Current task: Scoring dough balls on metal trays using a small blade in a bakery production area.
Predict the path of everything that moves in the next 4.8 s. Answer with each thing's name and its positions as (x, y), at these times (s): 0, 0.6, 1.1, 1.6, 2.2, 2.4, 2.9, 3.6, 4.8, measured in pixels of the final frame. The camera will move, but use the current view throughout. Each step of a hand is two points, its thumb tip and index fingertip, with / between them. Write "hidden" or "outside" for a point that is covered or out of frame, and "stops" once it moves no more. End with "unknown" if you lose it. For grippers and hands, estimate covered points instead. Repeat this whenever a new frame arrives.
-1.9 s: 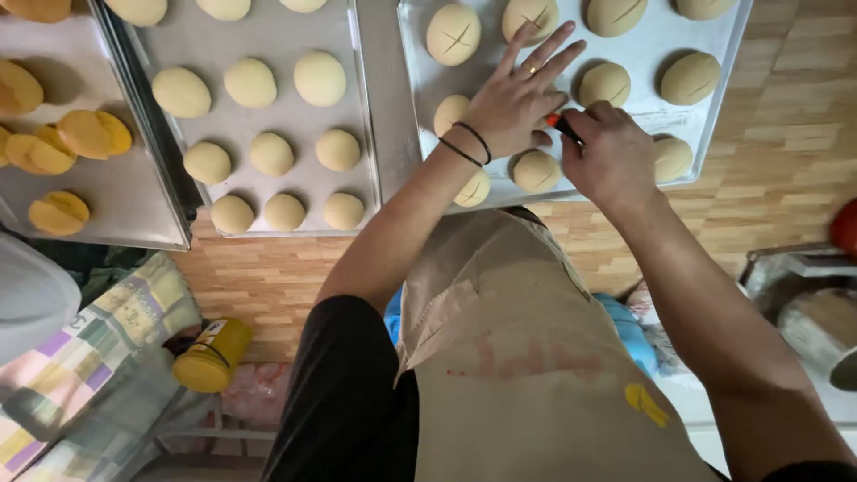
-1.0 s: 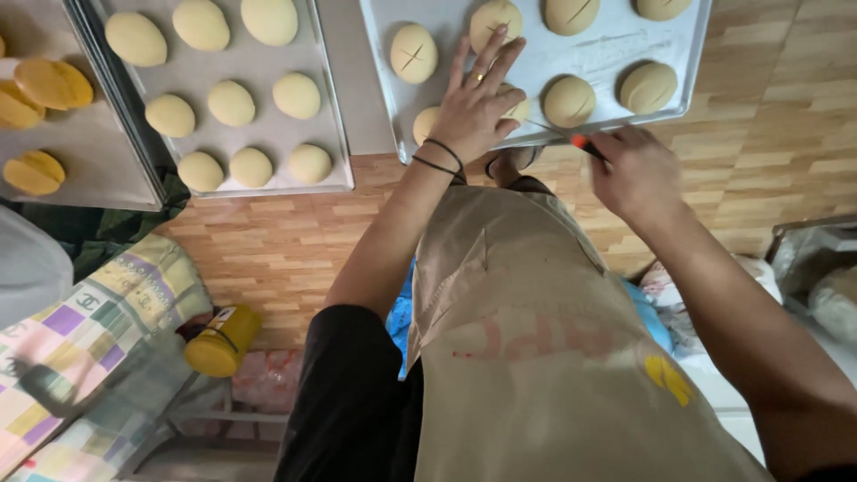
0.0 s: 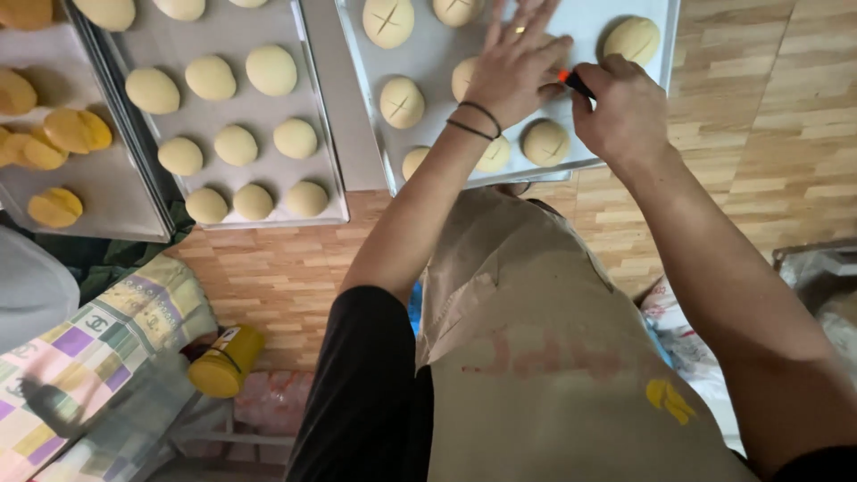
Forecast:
orange and black utility knife: (565, 76) outside (676, 8) (724, 6) (712, 77) (712, 127) (705, 167) (727, 290) (662, 215)
metal tray of dough balls: (512, 75) (512, 75) (512, 75) (512, 75) (512, 75) (512, 75) (512, 75) (490, 55) (518, 99)
left hand: (564, 88)/(570, 42) (556, 31)/outside (573, 5)/outside outside (638, 62)/(646, 44) (645, 150)/(696, 49) (627, 147)/(636, 133) (373, 127)/(368, 134) (561, 223)/(545, 188)
right hand: (577, 92)/(578, 79) (596, 24)/(598, 9) (685, 22)/(689, 10) (735, 23)/(739, 20) (733, 93)/(727, 86) (723, 136)/(716, 128) (721, 176)/(710, 169) (718, 304)/(725, 296) (675, 229)/(672, 213)

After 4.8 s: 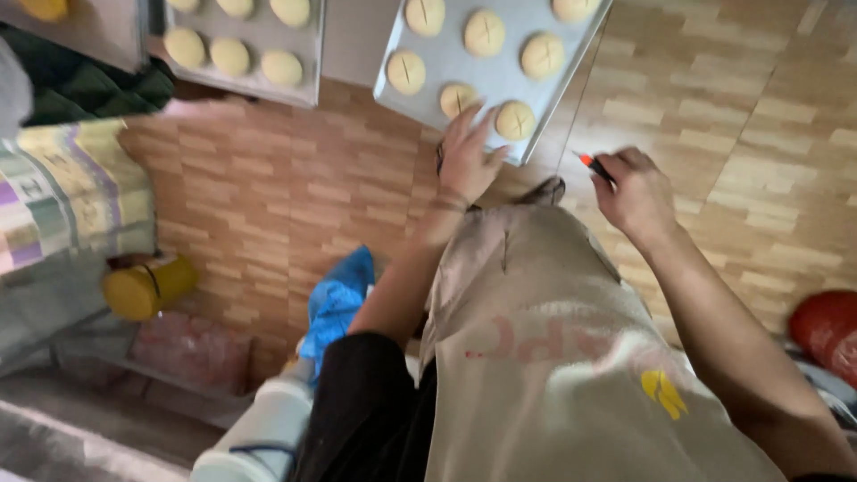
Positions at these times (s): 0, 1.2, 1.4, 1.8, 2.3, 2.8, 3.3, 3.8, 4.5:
orange and black utility knife: (588, 161) (511, 119) (470, 105) (486, 113) (431, 81) (401, 66) (459, 94) (432, 15) (499, 40)
left hand: (503, 156)/(494, 108) (470, 117)/(458, 68) (472, 113)/(466, 93) (466, 110)/(467, 92) (410, 92)/(399, 36) (409, 70)/(402, 64) (409, 81)/(403, 63) (433, 30)/outside (462, 47)/outside
right hand: (597, 177)/(597, 160) (524, 137)/(518, 114) (483, 120)/(478, 101) (495, 127)/(490, 111) (445, 96)/(435, 76) (411, 78)/(406, 61) (470, 109)/(460, 88) (445, 36)/(438, 10) (510, 59)/(504, 35)

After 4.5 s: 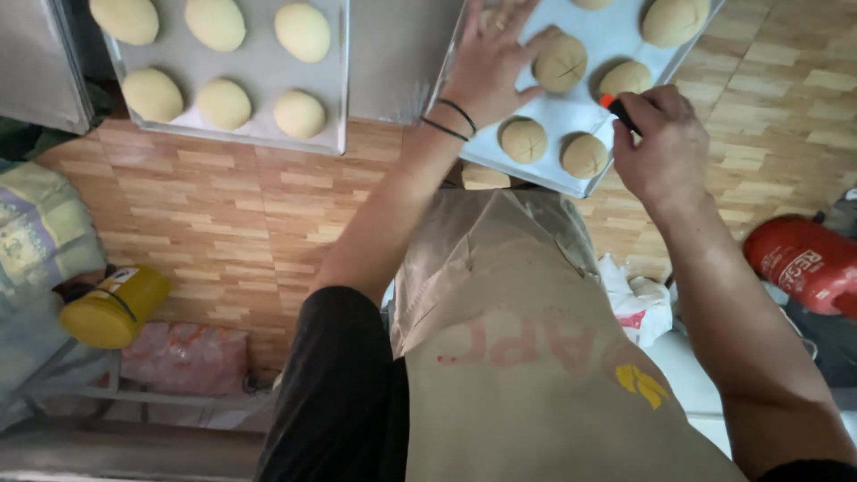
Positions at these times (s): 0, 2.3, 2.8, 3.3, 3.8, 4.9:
orange and black utility knife: (608, 102) (763, 50) (732, 41) outside outside outside
left hand: (543, 92)/(554, 33) (685, 32)/(694, 16) (619, 24)/outside outside outside outside
right hand: (620, 125)/(617, 99) (778, 66)/(776, 46) (744, 62)/(748, 34) (649, 12)/outside (689, 21)/outside outside

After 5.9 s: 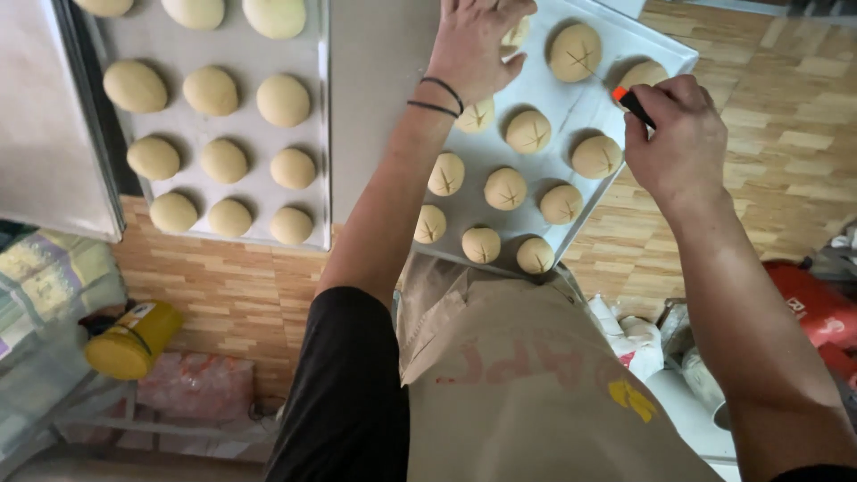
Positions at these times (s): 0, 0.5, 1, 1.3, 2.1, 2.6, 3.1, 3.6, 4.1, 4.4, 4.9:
orange and black utility knife: (621, 94) (605, 63) (699, 117) (678, 106) (699, 232) (590, 238) (546, 262) (529, 270) (388, 217) (448, 229) (640, 305)
metal tray of dough balls: (520, 154) (520, 154) (520, 154) (520, 154) (520, 154) (520, 154) (494, 182) (450, 194) (284, 129) (225, 125) (225, 125)
metal tray of dough balls: (217, 114) (217, 114) (217, 114) (217, 114) (217, 114) (217, 114) (227, 110) (217, 206) (150, 312) (192, 269) (431, 151)
left hand: (516, 56)/(531, 19) (596, 67)/(595, 55) unknown
right hand: (633, 115)/(632, 91) (621, 85)/(616, 65) (710, 134)/(710, 110) (694, 121)/(689, 107) (692, 240)/(702, 246) (569, 254)/(570, 234) (526, 272)/(530, 267) (512, 278)/(515, 274) (377, 232)/(380, 221) (426, 242)/(434, 224) (618, 306)/(624, 293)

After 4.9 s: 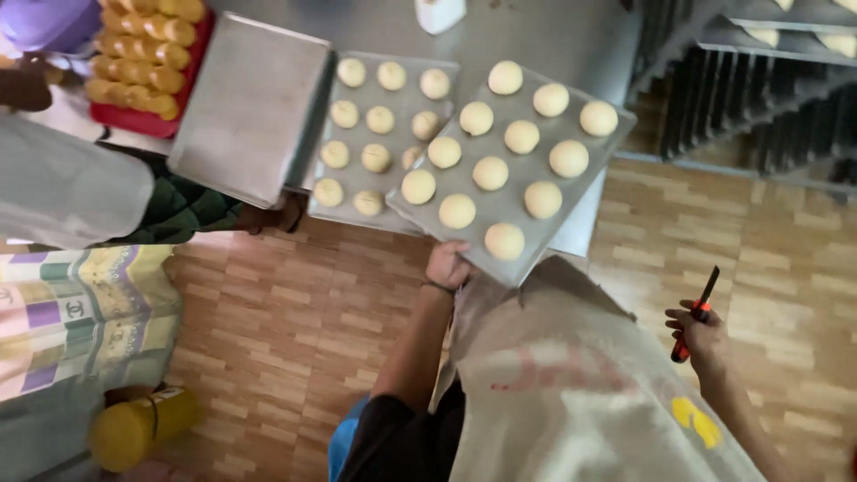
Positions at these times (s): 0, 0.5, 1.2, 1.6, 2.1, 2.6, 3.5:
orange and black utility knife: (699, 311) (761, 342) (636, 219) (666, 260) (562, 242) (526, 226) (537, 200)
metal tray of dough balls: (506, 161) (542, 154) (545, 169) (549, 178) (551, 187) stops
left hand: (468, 255)/(471, 251) (544, 243)/(543, 247) (461, 230)/(467, 222) (488, 244)/(486, 249) (519, 243)/(509, 190) (518, 230)/(520, 219) (507, 193)/(510, 180)
right hand: (677, 312)/(680, 303) (724, 342)/(733, 331) (620, 223)/(621, 214) (656, 262)/(661, 261) (568, 252)/(567, 243) (537, 238)/(535, 231) (546, 208)/(541, 200)

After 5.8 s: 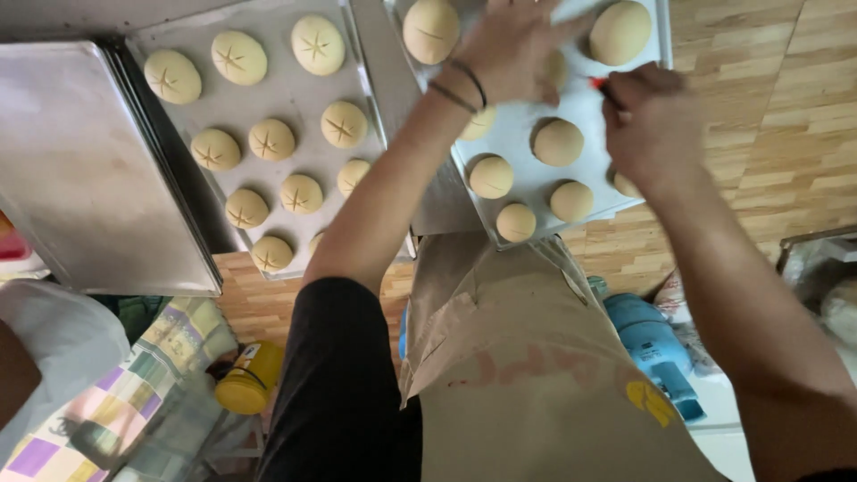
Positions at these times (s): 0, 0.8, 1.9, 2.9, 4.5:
orange and black utility knife: (599, 83) (580, 160) (660, 200) (730, 157) (731, 223)
right hand: (610, 101)/(606, 89) (595, 177)/(592, 171) (674, 216)/(671, 211) (738, 176)/(736, 162) (712, 229)/(711, 228)

